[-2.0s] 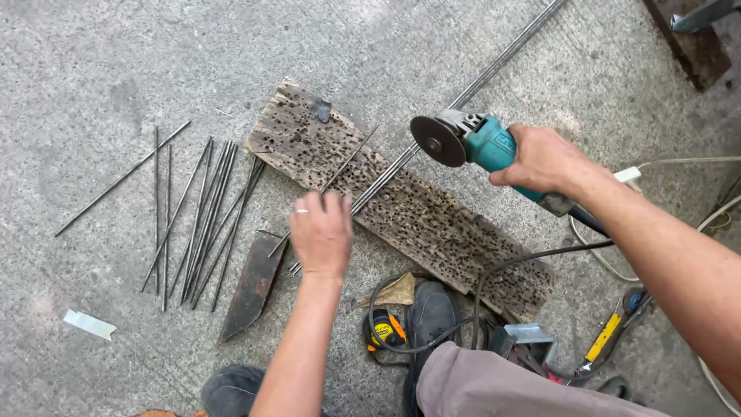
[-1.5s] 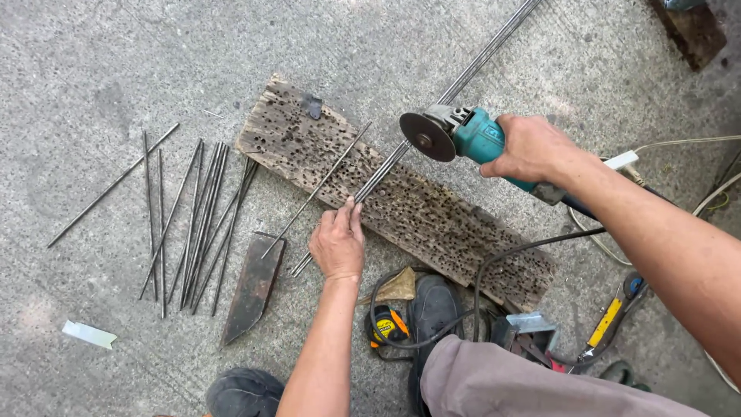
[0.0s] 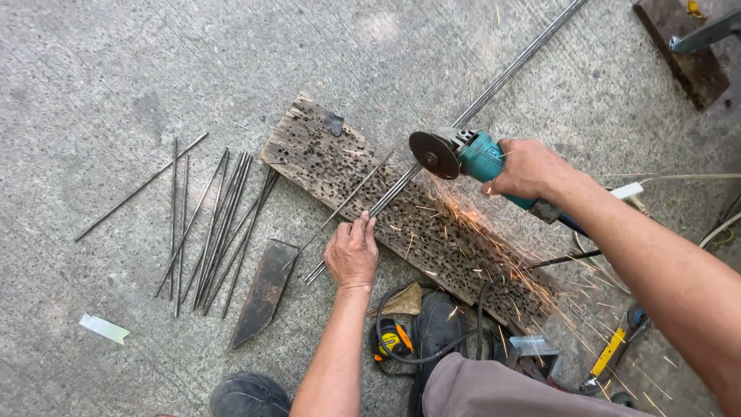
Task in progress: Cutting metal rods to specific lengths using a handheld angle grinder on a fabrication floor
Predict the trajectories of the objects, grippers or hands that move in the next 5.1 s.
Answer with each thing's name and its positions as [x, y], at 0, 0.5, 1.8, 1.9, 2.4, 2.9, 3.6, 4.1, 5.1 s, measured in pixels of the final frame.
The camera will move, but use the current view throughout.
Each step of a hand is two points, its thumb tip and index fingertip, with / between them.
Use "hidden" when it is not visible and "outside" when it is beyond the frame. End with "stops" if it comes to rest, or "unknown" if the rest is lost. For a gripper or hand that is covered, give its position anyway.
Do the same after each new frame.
bundle of long metal rods: [456, 127] [470, 112] [497, 91] [499, 90] [501, 90] [500, 88] [493, 93] [487, 97] [482, 100]
right hand: [486, 196]/[500, 166] [475, 194]/[495, 166] [484, 203]/[504, 175] [480, 202]/[502, 174] [481, 200]/[501, 174] [483, 204]/[501, 177] [475, 193]/[493, 167] [477, 198]/[495, 173] [470, 195]/[491, 169]

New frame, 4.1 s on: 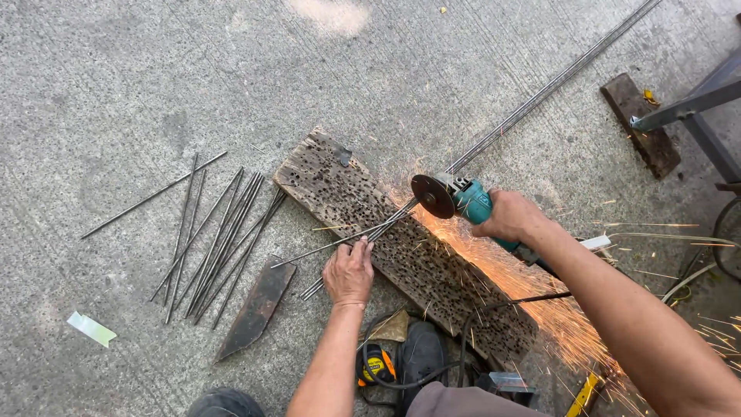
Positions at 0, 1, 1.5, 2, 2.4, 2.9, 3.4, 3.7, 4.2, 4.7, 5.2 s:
teal angle grinder: [472, 203] [469, 200] [493, 215] [523, 194] [523, 207] [518, 229] [536, 229] [534, 233] [522, 227] [505, 218] [505, 218]
bundle of long metal rods: [480, 146] [476, 148] [519, 113] [519, 113] [519, 113] [519, 113] [522, 117] [531, 108] [530, 108] [538, 114] [515, 124]
short metal measuring rod: [337, 242] [337, 244] [337, 242] [345, 240] [345, 240] [501, 250] [407, 220] [421, 194] [414, 191] [415, 202] [427, 192]
bunch of short cut rods: hidden hidden [347, 256] [241, 223] [249, 222] [249, 222] [249, 222] [249, 222] hidden hidden hidden
left hand: [370, 246]/[364, 245] [368, 247]/[363, 245] [366, 248]/[362, 245] [237, 230]/[233, 232] [360, 244]/[331, 220] [517, 271]/[502, 235] [434, 213]/[423, 207] [435, 182]/[430, 183] [434, 184]/[421, 182] [447, 197]/[439, 193] [451, 199]/[440, 194]
right hand: [470, 234]/[488, 213] [465, 231]/[483, 209] [488, 242]/[509, 222] [516, 215]/[525, 206] [521, 198]/[516, 209] [522, 216]/[508, 227] [532, 224]/[520, 230] [523, 232]/[521, 242] [511, 231]/[520, 249] [523, 213]/[524, 223] [498, 140]/[501, 145]

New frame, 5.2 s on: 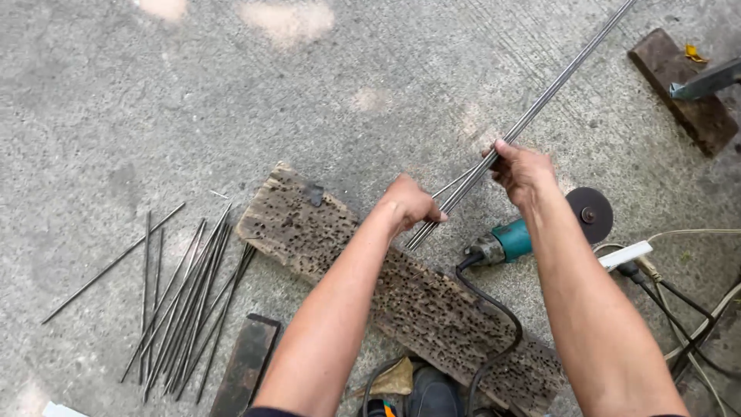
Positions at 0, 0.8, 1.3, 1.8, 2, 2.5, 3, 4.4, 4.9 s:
bundle of long metal rods: [521, 124] [399, 219] [367, 251] [386, 238] [381, 243] [377, 235] [380, 234] [364, 243] [364, 244]
short metal measuring rod: [431, 197] [323, 291] [337, 282] [228, 320] [238, 349] [224, 351] [229, 342] [337, 273] [336, 275]
dark tapered metal block: [247, 365] [247, 365] [247, 365] [247, 365] [237, 343] [234, 379] [246, 380] [249, 371] [249, 371]
left hand: [443, 223]/[432, 215] [319, 309]/[318, 310] [314, 308]/[313, 312] [215, 347]/[188, 347] [255, 356]/[218, 350] [207, 368]/[201, 390] [218, 365]/[214, 385] [316, 294]/[315, 284] [314, 295]/[309, 288]
right hand: [502, 141]/[507, 146] [352, 265]/[362, 263] [355, 265]/[359, 265] [369, 256]/[372, 257] [368, 258]/[372, 261] [364, 248]/[368, 250] [361, 251]/[371, 250] [356, 248]/[357, 252] [358, 251]/[363, 251]

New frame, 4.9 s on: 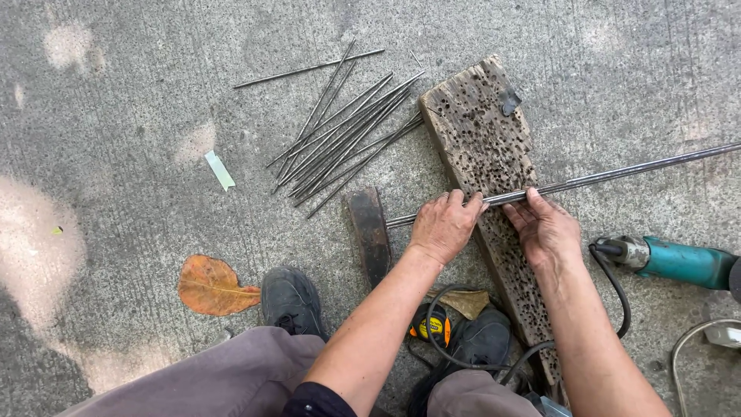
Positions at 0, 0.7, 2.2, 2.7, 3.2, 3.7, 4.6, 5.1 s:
teal angle grinder: [688, 263] [688, 263] [628, 197] [623, 190] [736, 237] [669, 235] stops
bundle of long metal rods: [562, 186] [670, 166] outside [559, 201] [627, 194] [673, 184] stops
short metal measuring rod: [463, 206] [470, 211] [474, 218] [474, 217] [489, 218] stops
left hand: [480, 206]/[476, 197] [494, 217]/[463, 217] [506, 251]/[462, 222] [511, 254]/[468, 222] [497, 219]/[472, 225] stops
right hand: [536, 191]/[536, 195] [554, 201]/[554, 203] [577, 189]/[601, 200] [573, 186]/[602, 193] [709, 282]/outside [642, 266]/[692, 241] [635, 264]/[686, 239] [630, 271]/[682, 249]

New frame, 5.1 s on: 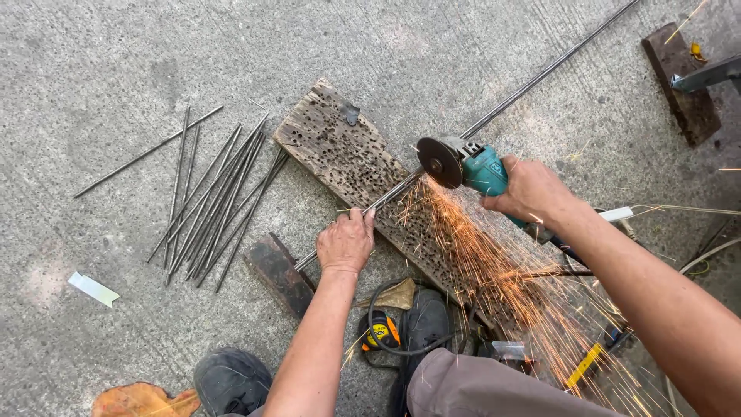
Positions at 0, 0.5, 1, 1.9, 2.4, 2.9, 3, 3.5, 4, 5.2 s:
teal angle grinder: [484, 171] [505, 164] [505, 166] [501, 176] stops
bundle of long metal rods: [471, 131] [471, 126] [471, 126] [474, 140] [474, 140] [474, 141] [474, 140] [476, 141] [480, 139] [487, 139]
short metal measuring rod: [362, 217] [324, 209] [334, 185] [357, 221] stops
left hand: [373, 212]/[356, 223] [340, 194]/[329, 200] [367, 206]/[342, 211] [382, 218]/[374, 239] stops
right hand: [477, 208]/[502, 176] [499, 198]/[519, 167] [499, 198]/[521, 165] [497, 205]/[516, 171] [497, 205]/[516, 172] [493, 209]/[514, 175] [494, 210]/[516, 178] stops

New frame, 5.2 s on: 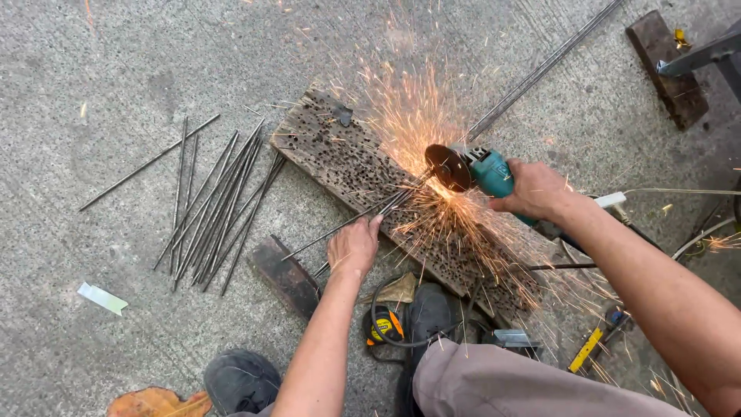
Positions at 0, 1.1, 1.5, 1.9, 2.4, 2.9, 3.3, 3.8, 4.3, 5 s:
teal angle grinder: [490, 174] [506, 177] [485, 173] [484, 171] [484, 174] [485, 179] [479, 181] [524, 156] [516, 178] [502, 189]
bundle of long metal rods: [475, 133] [462, 137] [459, 137] [464, 134] [467, 130] [463, 132] [475, 123] [474, 101] stops
short metal measuring rod: [351, 220] [347, 221] [345, 221] [346, 221] [343, 220] [342, 222] [341, 224] [351, 203] stops
bunch of short cut rods: hidden hidden hidden hidden hidden hidden hidden [270, 204] [207, 195] [207, 195]
left hand: [378, 217]/[368, 237] [375, 218]/[366, 236] [374, 221]/[365, 239] [375, 220]/[366, 238] [372, 217]/[363, 233] [370, 220]/[361, 237] [369, 221]/[362, 242] [279, 188]/[279, 212] [378, 203]/[346, 198] [499, 262]/[479, 229]
right hand: [485, 207]/[508, 173] [500, 210]/[523, 179] [486, 205]/[502, 172] [480, 204]/[501, 171] [480, 207]/[504, 177] [479, 211]/[506, 180] [488, 212]/[504, 189] [516, 171]/[529, 160] [516, 181]/[509, 175] [499, 184]/[492, 193]

